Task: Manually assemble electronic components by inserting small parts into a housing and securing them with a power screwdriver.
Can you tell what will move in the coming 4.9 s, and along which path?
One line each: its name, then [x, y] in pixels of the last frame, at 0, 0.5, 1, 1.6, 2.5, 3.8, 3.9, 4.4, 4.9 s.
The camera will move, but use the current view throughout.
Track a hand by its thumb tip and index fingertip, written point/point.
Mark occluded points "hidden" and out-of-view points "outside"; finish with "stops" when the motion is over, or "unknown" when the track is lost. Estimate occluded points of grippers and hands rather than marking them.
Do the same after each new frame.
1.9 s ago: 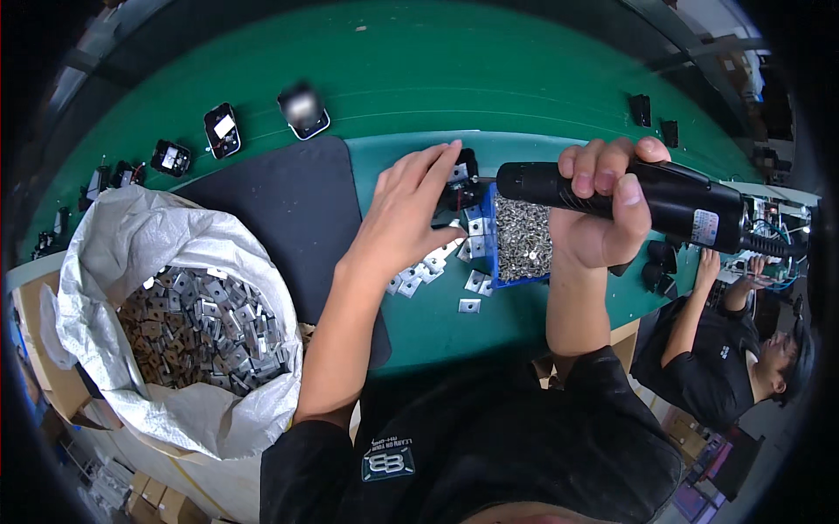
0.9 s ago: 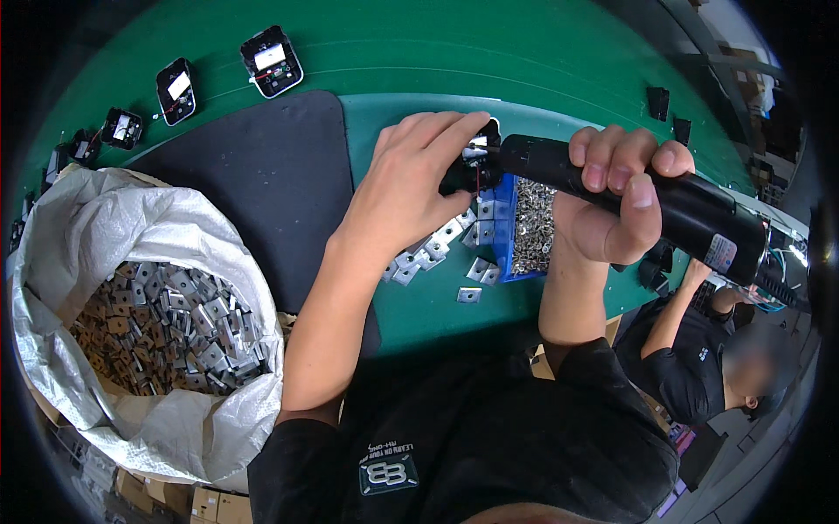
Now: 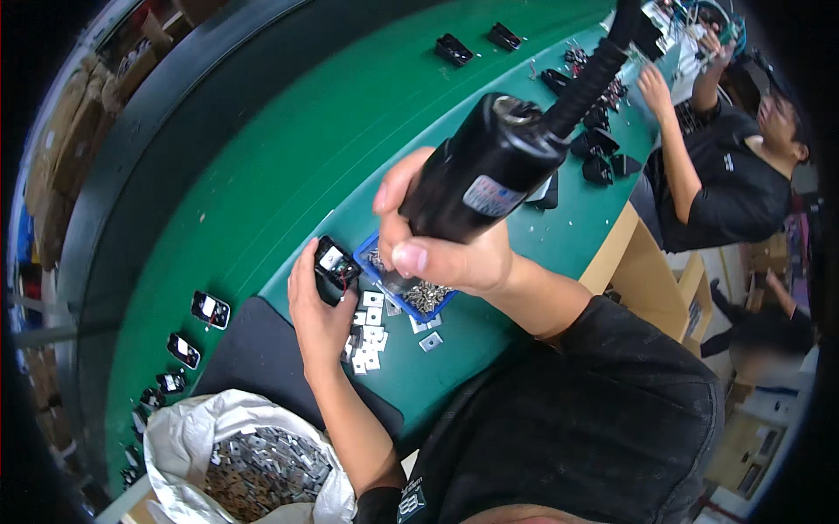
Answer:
black electric screwdriver: [465, 183] [390, 199] [366, 231] [397, 213] [480, 142] [489, 154] [471, 152] [497, 159] [500, 156]
black plastic housing: [336, 266] [290, 230] [256, 203] [261, 218] [237, 253] stops
left hand: [350, 291]/[319, 241] [305, 242]/[287, 211] [277, 229]/[260, 199] [267, 223]/[238, 205] [411, 271]/[390, 230] [388, 249]/[382, 238] [382, 252]/[376, 239] [391, 255]/[378, 238] [390, 255]/[385, 248]
right hand: [394, 262]/[379, 195] [389, 262]/[388, 212] [377, 279]/[371, 230] [374, 263]/[369, 213] [420, 208]/[405, 131] [421, 222]/[421, 142] [412, 228]/[412, 147] [425, 233]/[425, 153] [427, 229]/[428, 150]

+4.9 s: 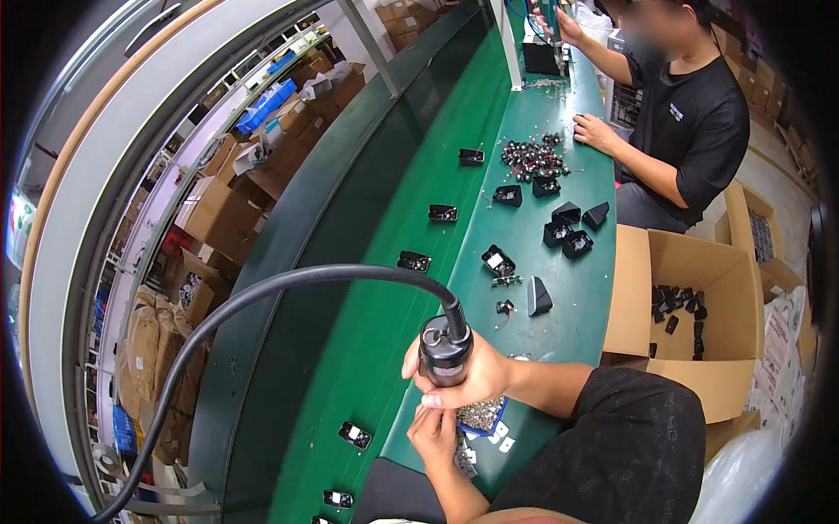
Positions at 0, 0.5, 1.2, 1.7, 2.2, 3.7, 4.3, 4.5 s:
black electric screwdriver: [446, 351] [456, 345] [431, 361] [468, 376] [513, 347] [462, 349] [427, 311] [410, 333]
small square metal plate: hidden hidden hidden hidden hidden hidden [446, 459] [418, 438]
left hand: [451, 403]/[445, 401] [455, 413]/[449, 406] [458, 406]/[448, 404] [462, 406]/[457, 399] [498, 399]/[492, 392] [419, 436]/[404, 431] [446, 464]/[438, 462] [423, 442]/[415, 443]
right hand: [425, 405]/[408, 373] [441, 401]/[413, 371] [420, 410]/[398, 379] [473, 439]/[414, 369] [520, 388]/[459, 328] [459, 375]/[405, 306] [431, 366]/[396, 331] [431, 380]/[399, 352]

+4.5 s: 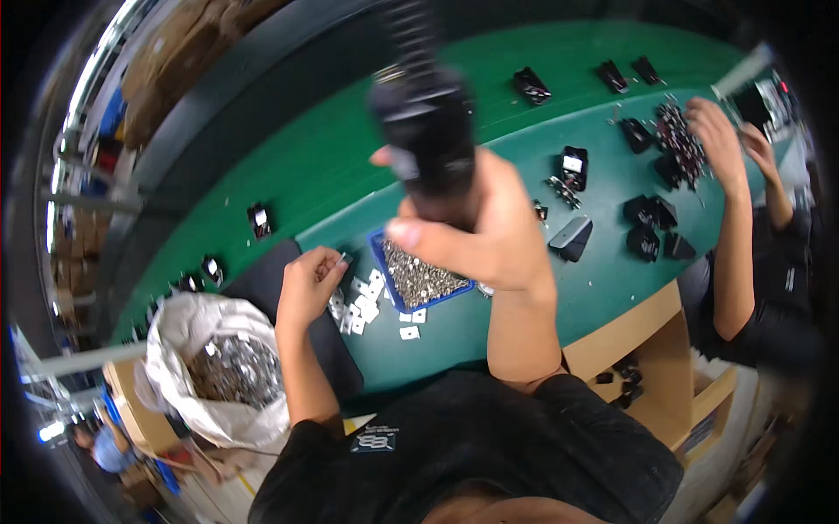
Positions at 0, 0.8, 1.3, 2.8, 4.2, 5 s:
black electric screwdriver: [430, 147] [338, 234] [391, 198] [337, 210] [311, 199] [351, 173]
black plastic housing: [531, 86] [531, 86] [484, 101] [329, 248] [378, 171] [359, 168]
small square metal plate: [345, 257] [443, 100] [428, 116] [362, 234] hidden hidden
left hand: [345, 264]/[338, 259] [436, 104]/[429, 100] [425, 115]/[421, 103] [376, 262]/[354, 214] [356, 184]/[356, 154] [377, 292]/[373, 267]
right hand: [398, 232]/[394, 159] [348, 306]/[339, 205] [375, 265]/[370, 195] [317, 196]/[321, 155] [307, 239]/[316, 191] [341, 227]/[352, 186]

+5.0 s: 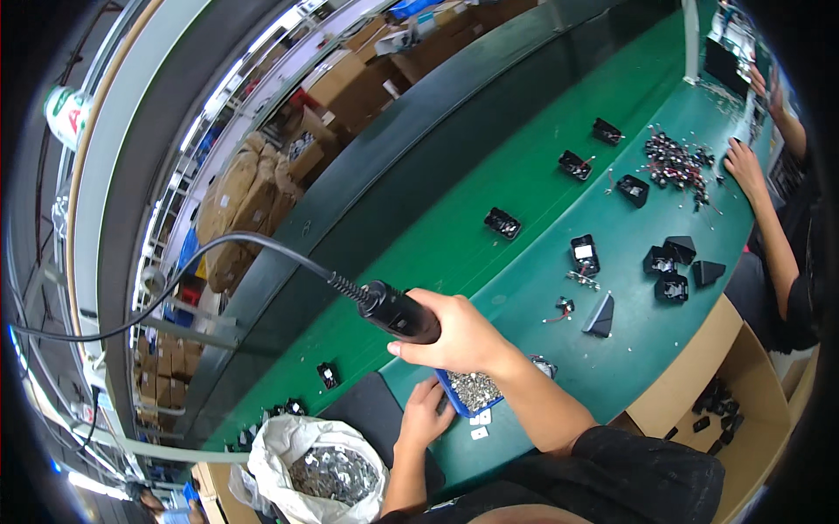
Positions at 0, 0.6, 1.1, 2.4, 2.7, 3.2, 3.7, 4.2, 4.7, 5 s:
black electric screwdriver: [399, 314] [376, 353] [379, 408] [376, 403] [380, 399] [384, 383] [391, 371] [447, 298] [457, 331] [428, 341]
black plastic housing: [502, 223] [502, 223] [502, 223] [502, 223] [502, 223] [502, 223] [465, 247] [418, 384] stops
small square metal plate: hidden hidden [465, 238] [477, 234] [474, 238] [469, 242] [459, 245] [445, 308] [427, 380] [423, 382]
left hand: [450, 400]/[444, 380] [441, 383]/[431, 364] [461, 242]/[457, 239] [477, 234]/[466, 222] [475, 238]/[473, 232] [473, 242]/[468, 236] [461, 246]/[456, 232] [416, 378]/[408, 366] [431, 382]/[416, 364] [456, 382]/[436, 363]
right hand: [397, 350]/[402, 322] [392, 377]/[387, 337] [405, 418]/[401, 367] [403, 415]/[391, 357] [409, 410]/[390, 359] [407, 399]/[387, 347] [408, 389]/[392, 342] [420, 348]/[420, 305] [444, 325]/[433, 274] [415, 339]/[407, 291]

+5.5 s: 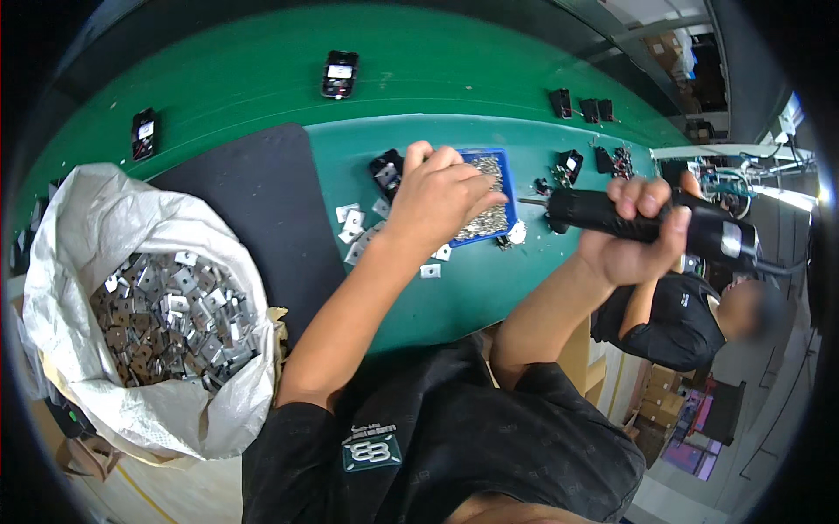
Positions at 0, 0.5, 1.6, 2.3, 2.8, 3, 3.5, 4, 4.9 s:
black electric screwdriver: [652, 224] [643, 240] [518, 151] [482, 147] [479, 144] [477, 145] [476, 147] [473, 164] [589, 171]
black plastic housing: [388, 172] [388, 172] [388, 172] [398, 173] [397, 173] [396, 172] [397, 172] [398, 175] [401, 84]
small silver screw: hidden [465, 231] [403, 150] [383, 149] hidden hidden hidden hidden hidden
left hand: [498, 202]/[485, 190] [466, 245]/[449, 228] [407, 231]/[384, 147] [406, 218]/[395, 152] [407, 217]/[396, 150] [407, 216]/[396, 149] [405, 216]/[396, 147] [402, 216]/[398, 148] [401, 114]/[389, 55]
right hand: [687, 222]/[692, 171] [710, 284]/[718, 185] [564, 183]/[567, 110] [501, 172]/[520, 107] [504, 167]/[517, 105] [505, 172]/[516, 106] [505, 170]/[516, 112] [464, 203]/[491, 152] [593, 171]/[608, 129]

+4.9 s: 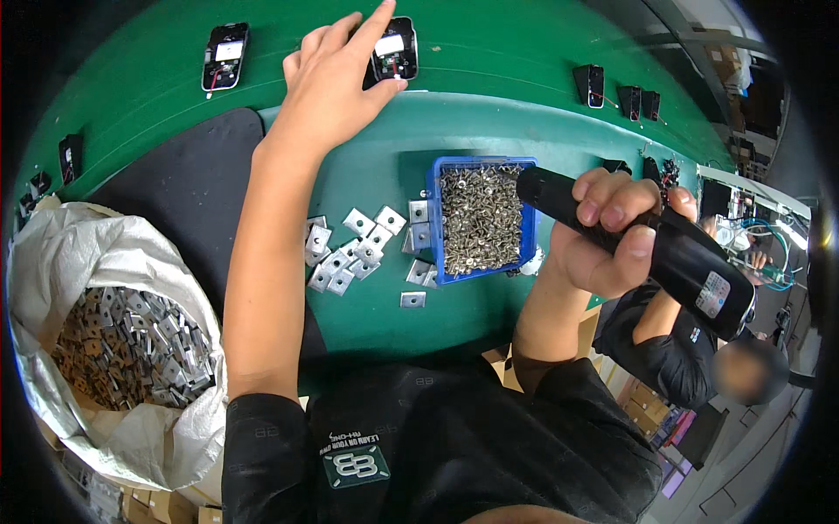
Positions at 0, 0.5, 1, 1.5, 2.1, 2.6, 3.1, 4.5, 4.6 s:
black electric screwdriver: [638, 241] [674, 249] [676, 256] [675, 258] [679, 277] [658, 216] [695, 167] [754, 400] [753, 399]
black plastic housing: [393, 50] [353, 43] stops
small square metal plate: hidden hidden hidden hidden hidden [312, 227] [309, 240] [523, 53] [522, 52]
small silver screw: hidden hidden [504, 192] [509, 196] [538, 209] [526, 222] hidden hidden hidden
left hand: [392, 89]/[382, 11] [492, 209]/[518, 161] [481, 198]/[502, 186] [488, 198]/[507, 186] [509, 218]/[523, 202] [309, 235]/[306, 202] [304, 261]/[288, 239] [523, 52]/[519, 36] [522, 51]/[518, 35]
right hand: [644, 244]/[682, 184] [720, 310]/[753, 238] [723, 331]/[759, 258] [724, 328]/[759, 257] [718, 359]/[759, 301] [726, 258]/[723, 160] [681, 146]/[669, 111] [682, 400]/[748, 321] [682, 401]/[748, 322]

